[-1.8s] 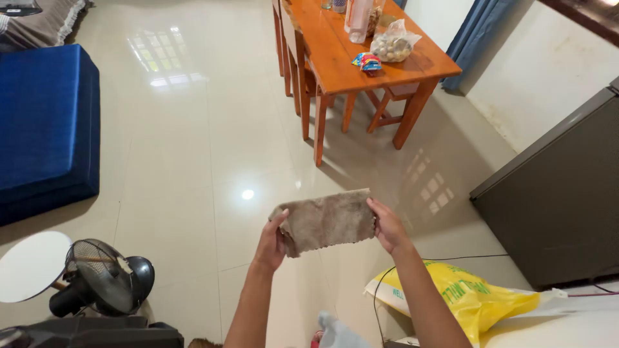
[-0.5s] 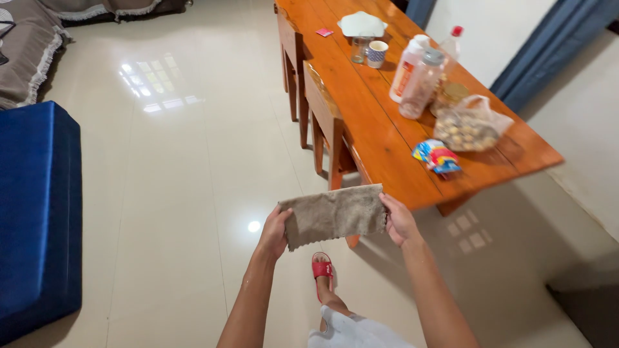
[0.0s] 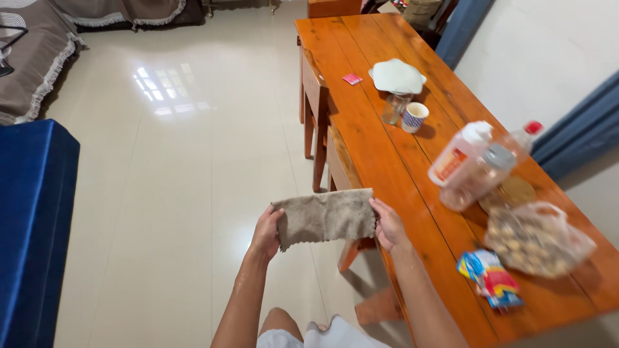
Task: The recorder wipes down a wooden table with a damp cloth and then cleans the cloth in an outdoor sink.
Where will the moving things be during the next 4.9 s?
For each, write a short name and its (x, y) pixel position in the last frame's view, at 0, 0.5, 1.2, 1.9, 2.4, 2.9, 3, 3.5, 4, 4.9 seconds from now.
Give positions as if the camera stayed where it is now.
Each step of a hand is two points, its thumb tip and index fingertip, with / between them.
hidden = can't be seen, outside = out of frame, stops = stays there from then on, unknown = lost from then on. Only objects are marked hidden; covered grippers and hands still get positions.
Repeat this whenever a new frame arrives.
beige cleaning cloth: (325, 217) (295, 120) (311, 48) (324, 56) (319, 36) (326, 23) (332, 24) (364, 19) (386, 20) (408, 52)
left hand: (281, 209)/(286, 203) (265, 116)/(271, 111) (290, 42)/(294, 36) (325, 59)/(313, 55) (322, 35)/(311, 30) (336, 22)/(331, 15) (342, 22)/(338, 15) (373, 18)/(372, 11) (396, 19)/(396, 13) (412, 53)/(425, 51)
right hand: (372, 199)/(362, 197) (326, 110)/(322, 111) (337, 46)/(337, 45) (322, 53)/(324, 47) (313, 35)/(320, 31) (323, 25)/(331, 23) (328, 27)/(335, 27) (356, 19)/(365, 18) (378, 21)/(383, 23) (394, 53)/(408, 52)

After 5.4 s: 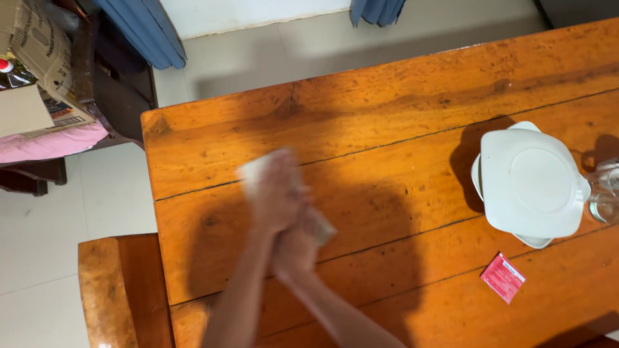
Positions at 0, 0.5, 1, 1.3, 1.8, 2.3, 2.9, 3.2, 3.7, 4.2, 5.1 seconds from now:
beige cleaning cloth: (284, 197) (252, 200) (426, 205) (428, 276) (253, 307) (448, 285) (493, 338) outside outside (503, 311) (479, 328)
small pink sachet: (503, 277) (503, 277) (503, 277) (503, 272) (496, 278) (585, 313) (609, 320) (611, 315) (615, 318) outside outside
left hand: (307, 192)/(287, 155) (287, 180)/(259, 152) (471, 218)/(465, 182) (458, 302)/(472, 267) (264, 271)/(238, 247) (473, 276)/(470, 246) (478, 335)/(484, 324) outside outside (512, 328)/(509, 298) (483, 345)/(473, 316)
right hand: (273, 230)/(295, 198) (290, 257)/(291, 225) (490, 285)/(492, 265) (521, 296)/(533, 271) (499, 295)/(528, 274) (601, 328)/(613, 306) outside (615, 328)/outside (610, 323)/outside outside outside

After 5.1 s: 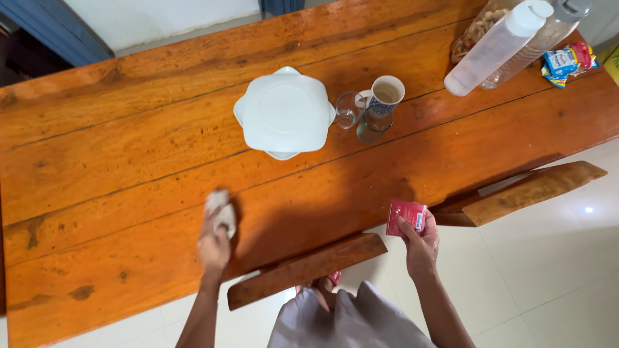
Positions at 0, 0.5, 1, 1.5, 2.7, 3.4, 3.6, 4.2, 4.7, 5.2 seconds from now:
beige cleaning cloth: (221, 215) (295, 174) (405, 160) (388, 167) (384, 175) (217, 264) (259, 223) (320, 177) (362, 165) (460, 148)
small pink sachet: (406, 218) (435, 221) (491, 207) (507, 200) (459, 174) (237, 221) stops
left hand: (220, 226)/(219, 207) (302, 178)/(289, 154) (411, 174)/(410, 151) (391, 177)/(381, 159) (374, 174)/(377, 163) (210, 272)/(193, 262) (257, 224)/(244, 211) (331, 176)/(316, 158) (379, 174)/(373, 154) (464, 156)/(467, 136)
right hand: (403, 218)/(413, 206) (432, 223)/(442, 210) (486, 210)/(487, 193) (500, 202)/(502, 184) (461, 173)/(455, 159) (279, 211)/(273, 204) (327, 208)/(319, 204) (427, 201)/(415, 196) (501, 194)/(483, 188) (545, 172)/(531, 159)

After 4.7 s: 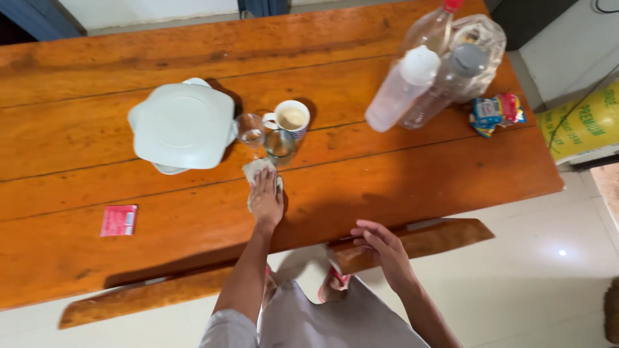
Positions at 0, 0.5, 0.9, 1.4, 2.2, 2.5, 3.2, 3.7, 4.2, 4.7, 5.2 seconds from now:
beige cleaning cloth: (262, 180) (367, 176) (322, 190) (311, 203) (415, 157) (320, 216) (467, 163) (349, 170) (450, 148) (448, 137) (428, 170)
left hand: (281, 191)/(275, 170) (370, 185)/(375, 165) (314, 194)/(320, 176) (273, 201)/(271, 192) (314, 211)/(314, 203) (323, 221)/(319, 213) (322, 220)/(320, 212) (322, 219)/(322, 214) (314, 223)/(314, 215) (292, 235)/(291, 229) (298, 229)/(298, 225)
right hand: (368, 233)/(359, 224) (421, 217)/(417, 200) (325, 209)/(327, 181) (295, 233)/(284, 207) (411, 165)/(411, 149) (321, 235)/(313, 230) (458, 169)/(449, 154) (337, 186)/(326, 170) (436, 148)/(435, 132) (434, 136)/(442, 114) (414, 183)/(412, 158)

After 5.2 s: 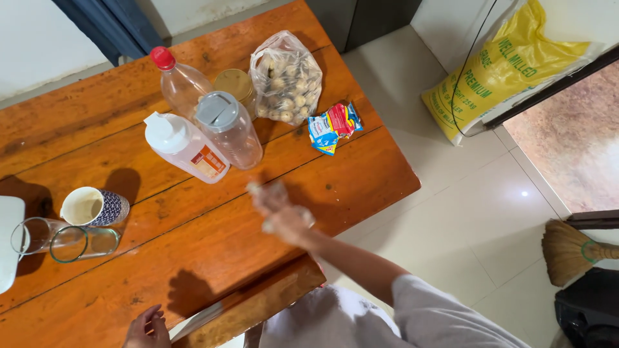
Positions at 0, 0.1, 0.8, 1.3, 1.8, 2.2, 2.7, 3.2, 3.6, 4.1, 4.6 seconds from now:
beige cleaning cloth: (279, 207) (270, 218) (303, 226) (306, 195) (302, 201) (293, 201) (379, 197) (495, 152) (508, 100) (481, 3) outside
left hand: (154, 311)/(158, 305) (151, 315)/(153, 306) (150, 314)/(151, 305) (153, 310)/(154, 305) (228, 267)/(228, 254) (261, 241)/(260, 228) (314, 219)/(318, 207) (410, 149)/(412, 142) (417, 108)/(417, 103) (398, 39)/(398, 36) outside/(334, 1)
right hand: (268, 224)/(255, 201) (260, 236)/(246, 212) (295, 241)/(284, 229) (298, 211)/(283, 203) (297, 211)/(283, 199) (296, 186)/(287, 172) (396, 188)/(390, 170) (510, 138)/(501, 122) (522, 86)/(512, 73) outside outside

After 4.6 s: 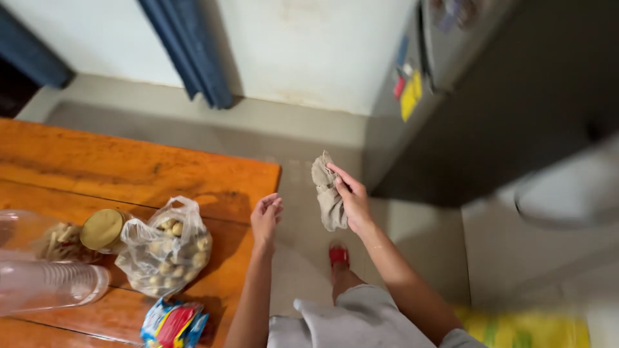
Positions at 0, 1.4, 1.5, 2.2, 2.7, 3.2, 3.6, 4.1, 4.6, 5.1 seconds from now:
beige cleaning cloth: (329, 191) (203, 55) (198, 51) (138, 39) (34, 54) outside outside outside outside outside
left hand: (278, 201)/(277, 196) (193, 117)/(187, 115) (192, 112)/(186, 111) (151, 103)/(147, 105) (59, 120)/(54, 123) (30, 147)/(30, 155) (56, 152)/(61, 161) (31, 148)/(33, 157) (19, 149)/(24, 157) (95, 159)/(99, 168)
right hand: (336, 177)/(328, 166) (193, 42)/(181, 47) (188, 39)/(176, 44) (125, 28)/(115, 33) (15, 42)/(3, 49) outside outside (0, 145)/outside outside outside

